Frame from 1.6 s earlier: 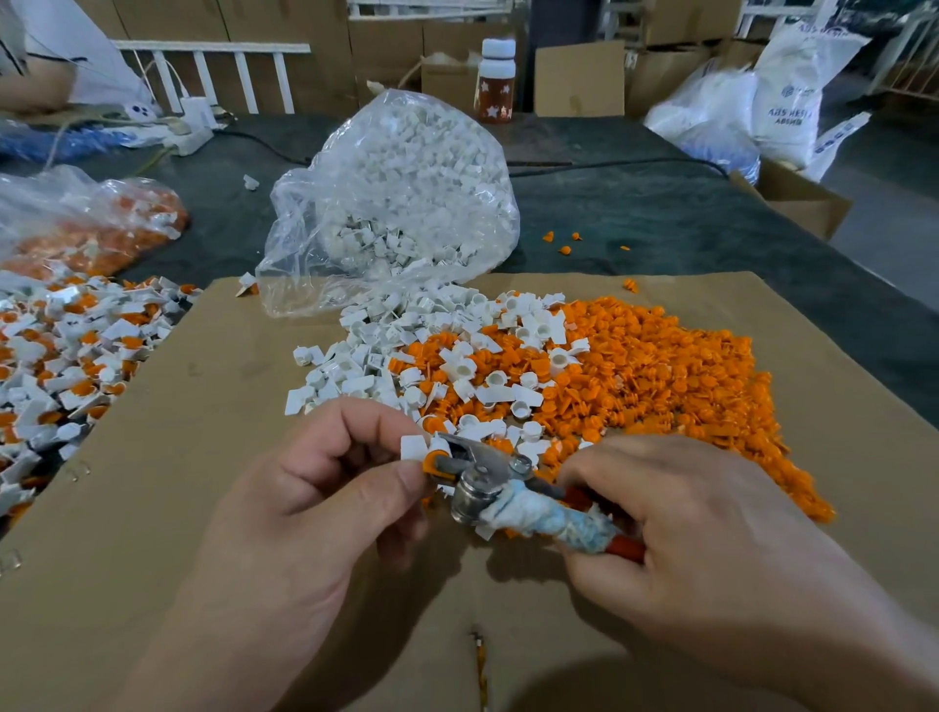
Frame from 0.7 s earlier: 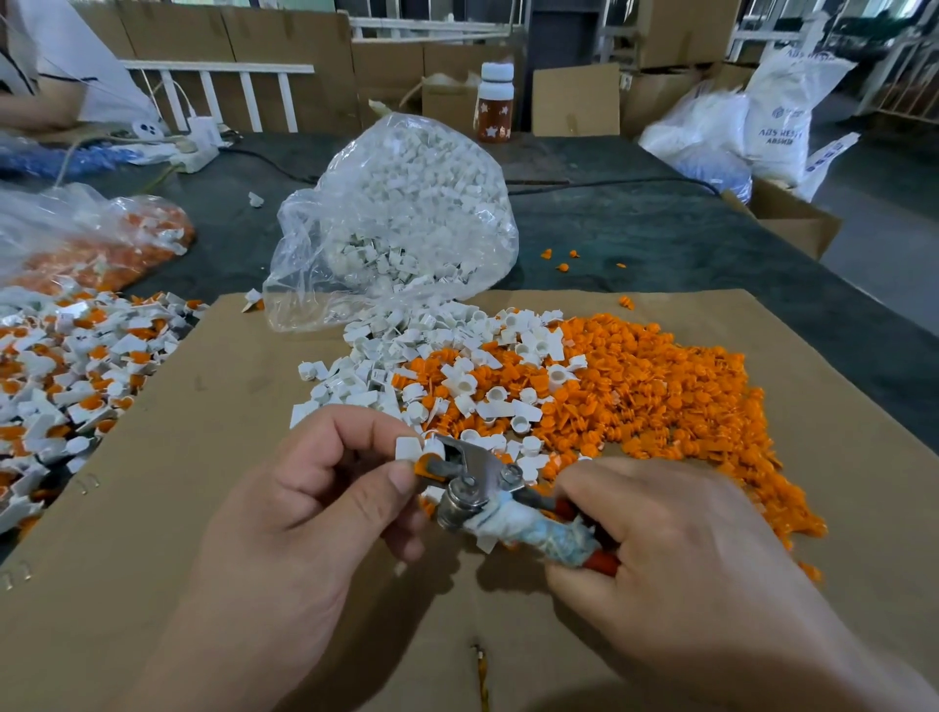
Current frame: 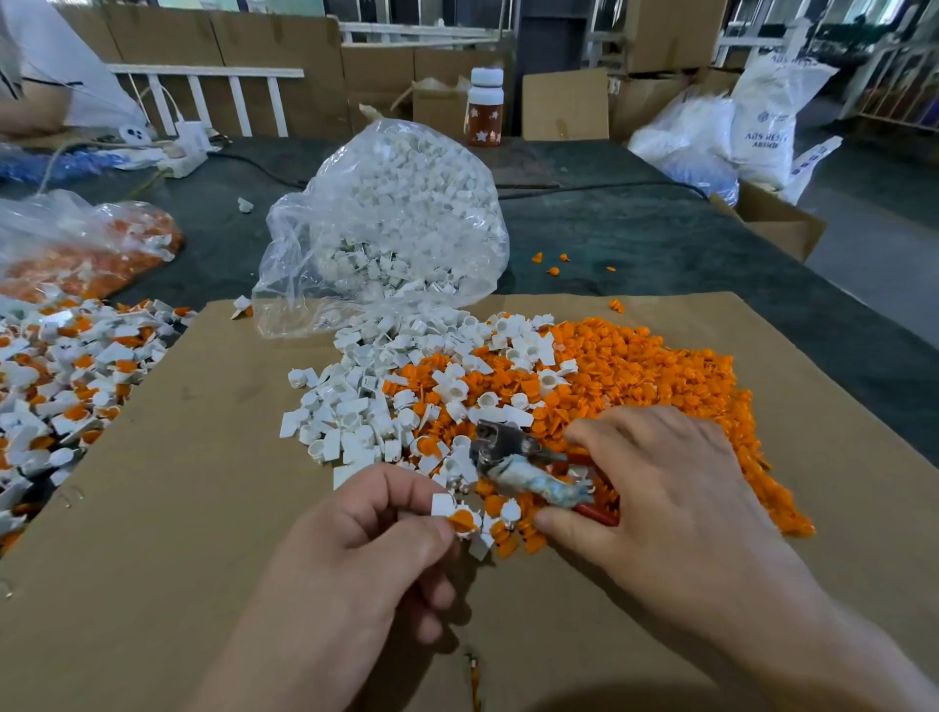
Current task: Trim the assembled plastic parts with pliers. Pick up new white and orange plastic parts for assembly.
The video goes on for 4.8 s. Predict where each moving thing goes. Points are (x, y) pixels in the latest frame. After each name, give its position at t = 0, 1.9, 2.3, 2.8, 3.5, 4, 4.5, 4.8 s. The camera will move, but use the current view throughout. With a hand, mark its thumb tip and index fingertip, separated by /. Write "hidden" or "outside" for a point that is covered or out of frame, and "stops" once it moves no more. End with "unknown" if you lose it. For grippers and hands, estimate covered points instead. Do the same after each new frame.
assembled white and orange plastic part: (452, 512) (524, 586) hidden hidden hidden hidden hidden hidden
white plastic tabbed part: hidden hidden hidden hidden (442, 532) (449, 529) (450, 523) (451, 508)
orange plastic plug: hidden hidden hidden hidden hidden hidden (518, 510) (478, 529)
right hand: (531, 510)/(552, 441) (524, 589)/(549, 641) (501, 500)/(514, 585) (485, 553)/(510, 552) (475, 551)/(490, 518) (467, 547)/(463, 516) (487, 531)/(503, 503) (474, 553)/(451, 516)

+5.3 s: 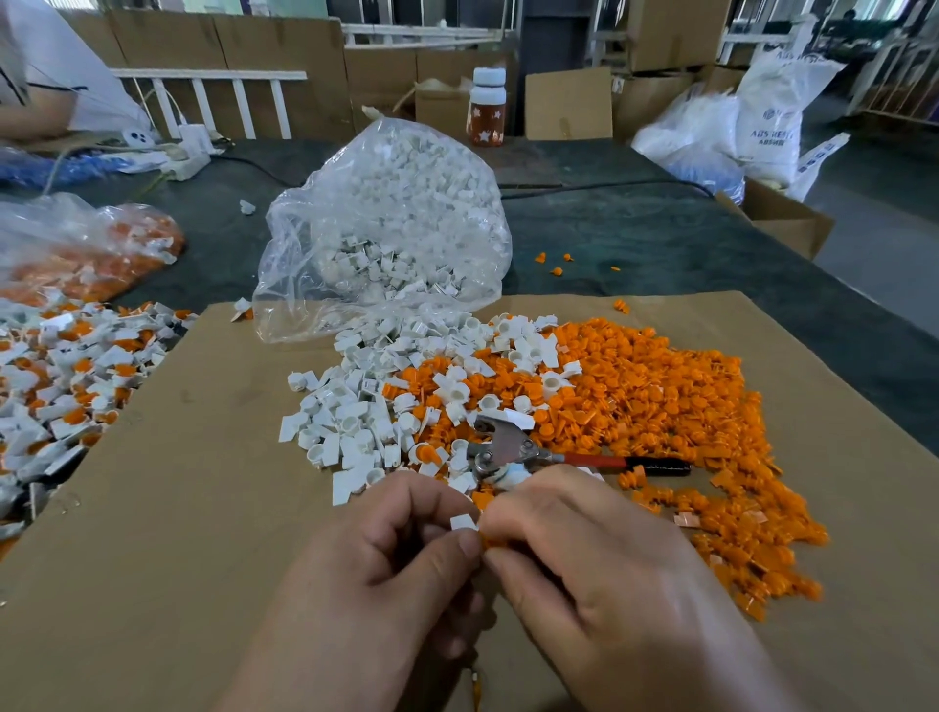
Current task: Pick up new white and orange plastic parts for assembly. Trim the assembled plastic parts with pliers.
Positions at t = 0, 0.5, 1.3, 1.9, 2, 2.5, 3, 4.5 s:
red-handled pliers with cloth wrap: (546, 458) (546, 458) (546, 458) (541, 479) (542, 476) (547, 444) (520, 504) (527, 496)
white plastic tabbed part: (462, 524) (463, 526) (458, 520) (434, 499) (422, 487) (403, 473) (388, 459) (366, 453)
orange plastic plug: (484, 542) (483, 543) (481, 534) (456, 508) (443, 496) (422, 482) (409, 468) (387, 464)
left hand: (473, 533)/(482, 542) (472, 538)/(481, 537) (479, 560)/(485, 518) (457, 535)/(458, 504) (445, 523)/(446, 487) (427, 510)/(427, 475) (424, 517)/(412, 465) (397, 471)/(388, 461)
right hand: (482, 550)/(469, 537) (481, 556)/(473, 553) (482, 560)/(463, 521) (542, 520)/(548, 414) (550, 533)/(558, 426) (578, 479)/(573, 435) (550, 548)/(541, 479) (524, 543)/(545, 506)

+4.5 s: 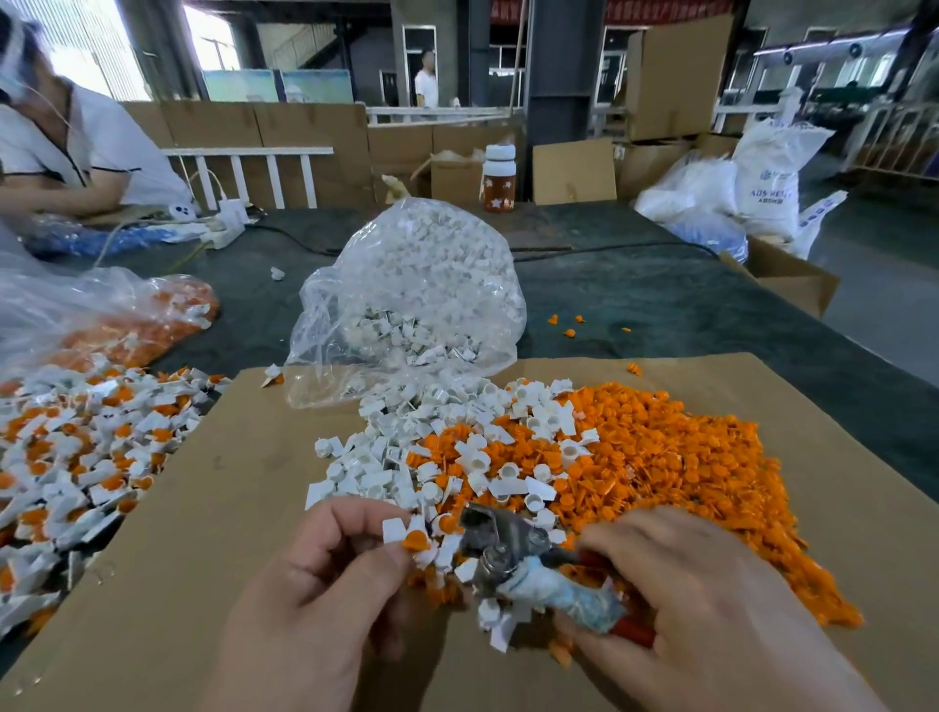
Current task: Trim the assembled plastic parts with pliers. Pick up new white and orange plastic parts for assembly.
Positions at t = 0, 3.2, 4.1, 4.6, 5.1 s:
red-handled pliers with cloth wrap: (552, 574) (588, 539) stops
white plastic tabbed part: hidden hidden (504, 635) (505, 627) (498, 614)
left hand: (426, 551)/(416, 538) (306, 469)/(329, 474) (510, 687)/(486, 663) (508, 628)/(508, 612) (506, 612)/(484, 605)
right hand: (550, 626)/(569, 583) (499, 653)/(504, 553) (518, 610)/(501, 560) (541, 596)/(542, 620) (537, 611)/(527, 583)

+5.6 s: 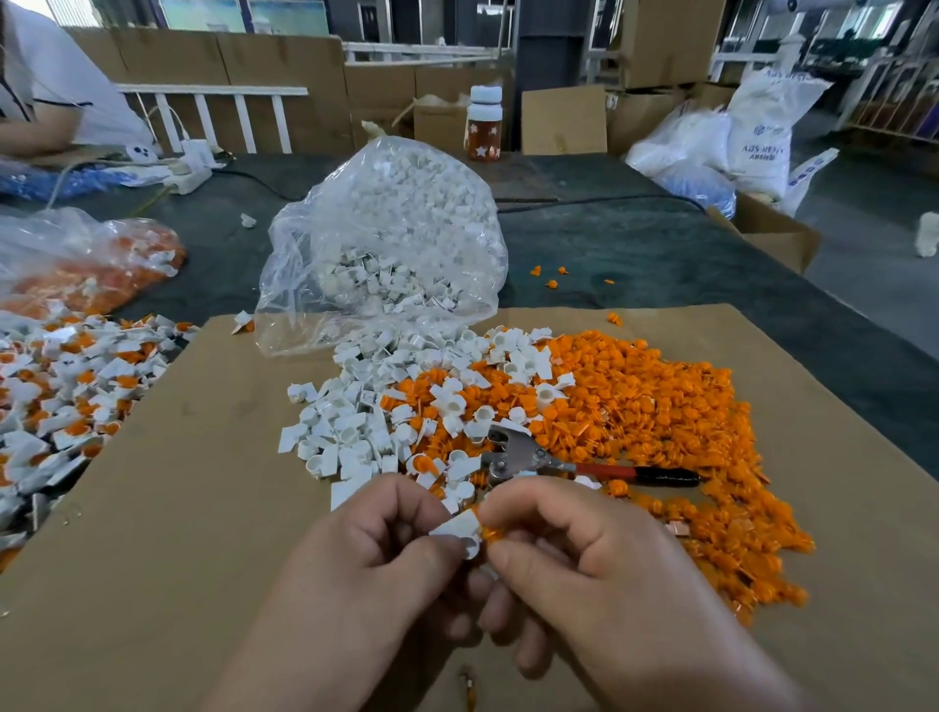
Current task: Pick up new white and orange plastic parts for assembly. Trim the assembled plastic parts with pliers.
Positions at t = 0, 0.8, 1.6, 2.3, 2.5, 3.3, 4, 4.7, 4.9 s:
red-handled pliers with cloth wrap: (558, 468) (558, 468) (558, 468) (558, 468) (558, 468) (551, 484) (564, 443) (522, 526) (519, 526)
white plastic tabbed part: (459, 530) (463, 535) (471, 533) (466, 536) (470, 549) (409, 496) (398, 483) (403, 482) (410, 485)
orange plastic plug: (490, 533) (483, 541) (488, 548) (484, 556) (493, 567) (430, 502) (420, 490) (426, 491) (433, 495)
left hand: (464, 549)/(455, 567) (469, 549)/(460, 563) (473, 548)/(481, 545) (497, 594)/(480, 536) (495, 592)/(487, 516) (440, 534)/(433, 502) (427, 524)/(418, 492) (425, 522)/(418, 481) (421, 520)/(426, 484)
right hand: (488, 540)/(469, 520) (492, 550)/(489, 546) (486, 554)/(472, 550) (490, 546)/(462, 522) (494, 546)/(469, 532) (551, 537)/(564, 435) (589, 493)/(580, 439) (558, 564)/(520, 490) (558, 568)/(520, 492)

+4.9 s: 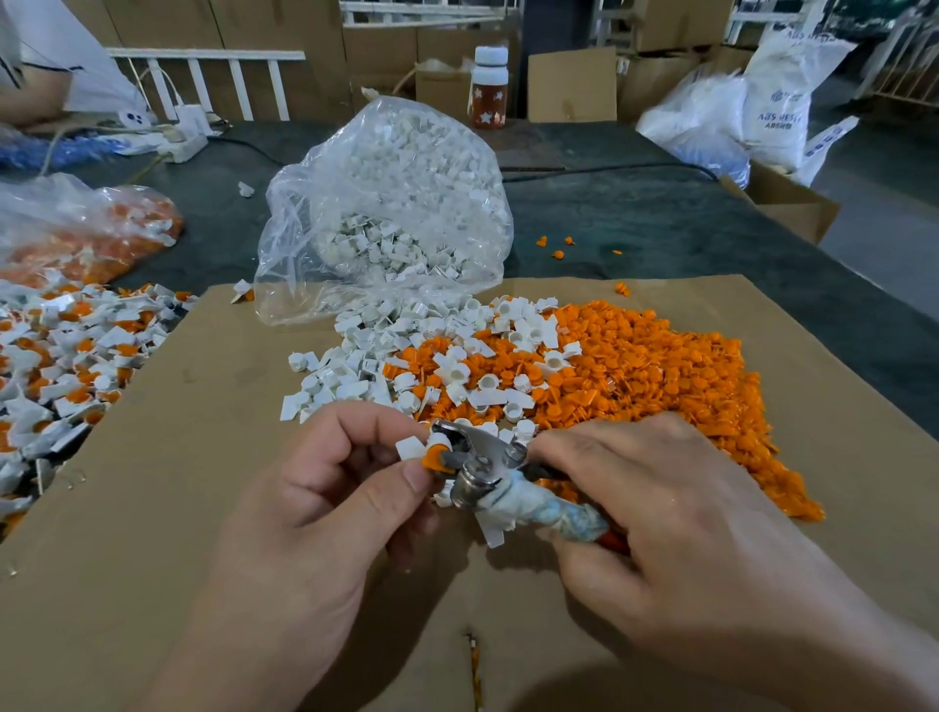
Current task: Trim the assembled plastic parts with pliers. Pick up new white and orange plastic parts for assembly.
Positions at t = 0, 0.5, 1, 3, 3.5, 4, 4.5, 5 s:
red-handled pliers with cloth wrap: (524, 490) (540, 507) (534, 511) (565, 480) stops
white plastic tabbed part: (412, 448) (427, 462) (423, 458) (483, 515) hidden hidden hidden hidden
orange plastic plug: (436, 458) (450, 472) (446, 471) hidden hidden hidden hidden hidden
left hand: (424, 483)/(429, 447) (434, 494)/(438, 462) (424, 480)/(435, 454) (496, 533)/(480, 573) unknown
right hand: (563, 531)/(525, 458) (518, 533)/(566, 530) (524, 536)/(581, 537) (488, 525)/(519, 552) (508, 505)/(527, 574) (539, 464)/(549, 520) (759, 410)/(737, 375) (795, 468)/(763, 478)

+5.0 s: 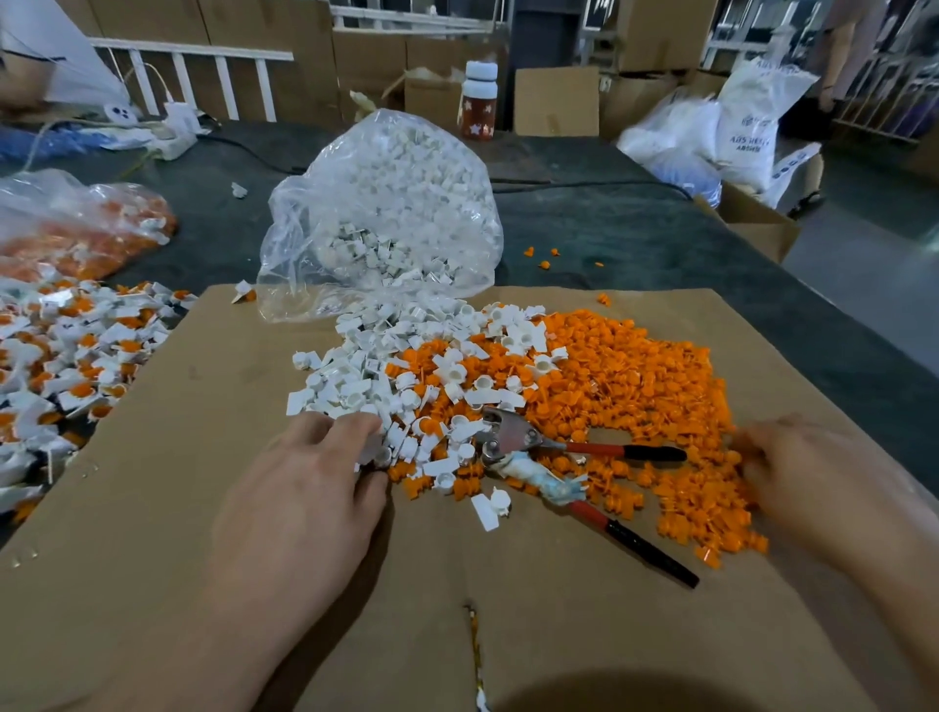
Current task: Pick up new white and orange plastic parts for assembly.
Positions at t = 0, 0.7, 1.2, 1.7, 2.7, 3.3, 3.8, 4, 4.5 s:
white plastic tabbed part: hidden (390, 462) (383, 447) (407, 428) (458, 446) (461, 457) (476, 454) (481, 461) (470, 470)
orange plastic plug: hidden hidden (736, 475) (564, 392) (493, 466) (485, 469) (492, 469) (495, 471) (487, 480)
left hand: (378, 471)/(379, 429) (402, 472)/(397, 450) (380, 449)/(390, 439) (392, 437)/(416, 417) (459, 490)/(464, 430) (491, 509)/(465, 450) (488, 502)/(480, 455) (481, 493)/(482, 454) (479, 510)/(463, 475)
right hand: (753, 462)/(726, 472) (733, 514)/(737, 506) (722, 477)/(718, 462) (564, 400)/(549, 402) (495, 478)/(470, 445) (487, 483)/(455, 449) (491, 486)/(482, 480) (492, 484)/(486, 488) (480, 490)/(485, 491)

